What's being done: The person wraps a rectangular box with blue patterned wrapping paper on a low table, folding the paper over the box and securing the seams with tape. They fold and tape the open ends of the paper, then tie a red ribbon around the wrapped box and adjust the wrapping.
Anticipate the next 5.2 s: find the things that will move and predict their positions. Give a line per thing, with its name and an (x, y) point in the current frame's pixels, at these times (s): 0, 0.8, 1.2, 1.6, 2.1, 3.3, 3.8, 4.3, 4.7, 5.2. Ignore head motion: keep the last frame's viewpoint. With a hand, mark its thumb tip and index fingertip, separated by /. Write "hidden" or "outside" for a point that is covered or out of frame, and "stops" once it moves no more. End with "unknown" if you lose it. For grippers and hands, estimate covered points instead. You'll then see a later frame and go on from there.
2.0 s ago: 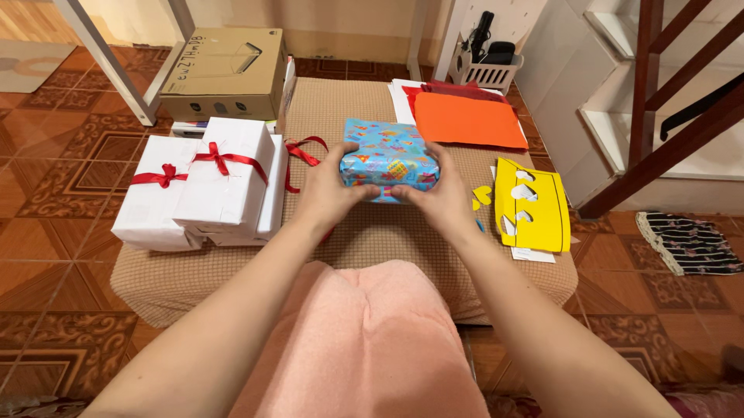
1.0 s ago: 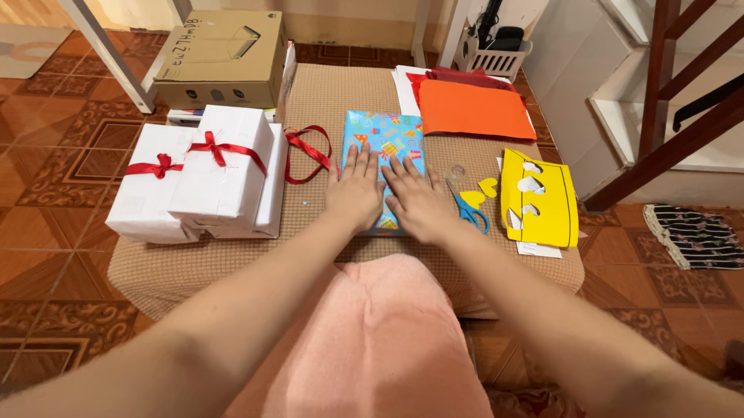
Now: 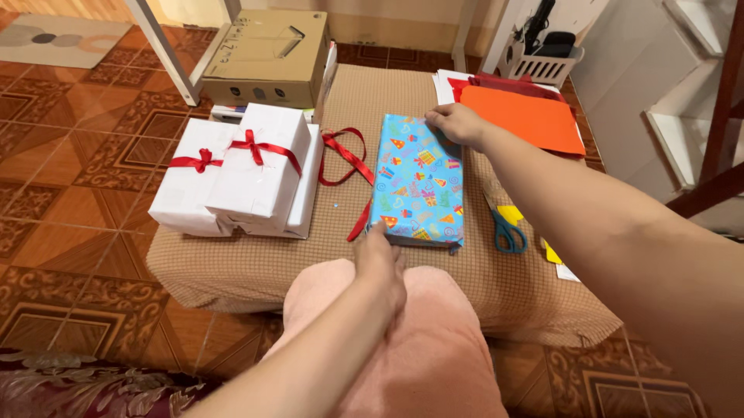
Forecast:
left hand: (385, 223)/(379, 228) (351, 138)/(365, 141) (378, 132)/(361, 144) (391, 155)/(346, 155) (388, 160)/(348, 160) (387, 163)/(347, 159) (424, 190)/(413, 150) (425, 209)/(419, 168) (426, 216)/(415, 171) (375, 170)/(356, 154)
right hand: (429, 116)/(429, 119) (492, 147)/(486, 149) (515, 176)/(503, 174) (460, 177)/(470, 134) (445, 207)/(435, 155) (474, 204)/(461, 171) (448, 197)/(443, 162) (446, 203)/(439, 168) stops

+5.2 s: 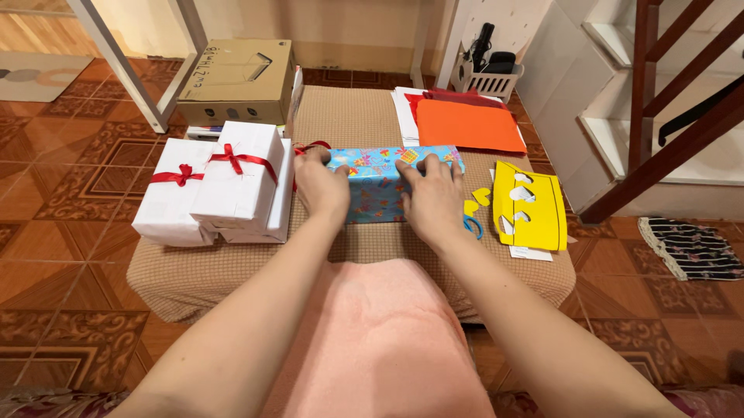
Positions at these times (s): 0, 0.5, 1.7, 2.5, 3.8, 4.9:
left hand: (345, 170)/(328, 157) (342, 168)/(322, 158) (340, 170)/(324, 163) (385, 160)/(350, 157) (371, 164)/(347, 158) (361, 158)/(360, 156)
right hand: (405, 197)/(398, 162) (406, 198)/(401, 159) (409, 193)/(399, 163) (400, 154)/(444, 147) (441, 152)/(454, 149) (416, 158)/(417, 153)

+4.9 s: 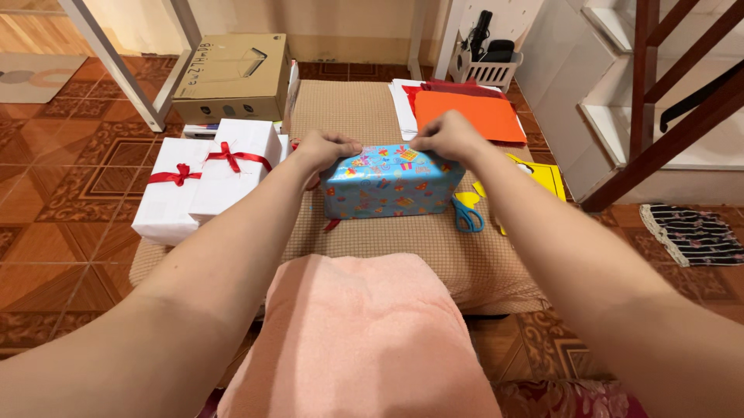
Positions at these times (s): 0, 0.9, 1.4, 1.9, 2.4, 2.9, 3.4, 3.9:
left hand: (358, 150)/(357, 149) (358, 149)/(356, 148) (300, 142)/(295, 147) (322, 165)/(315, 162) (321, 168)/(315, 162) (301, 171)/(300, 164) (335, 169)/(322, 173) (313, 174)/(309, 170)
right hand: (414, 149)/(414, 144) (420, 157)/(418, 144) (421, 162)/(418, 150) stops

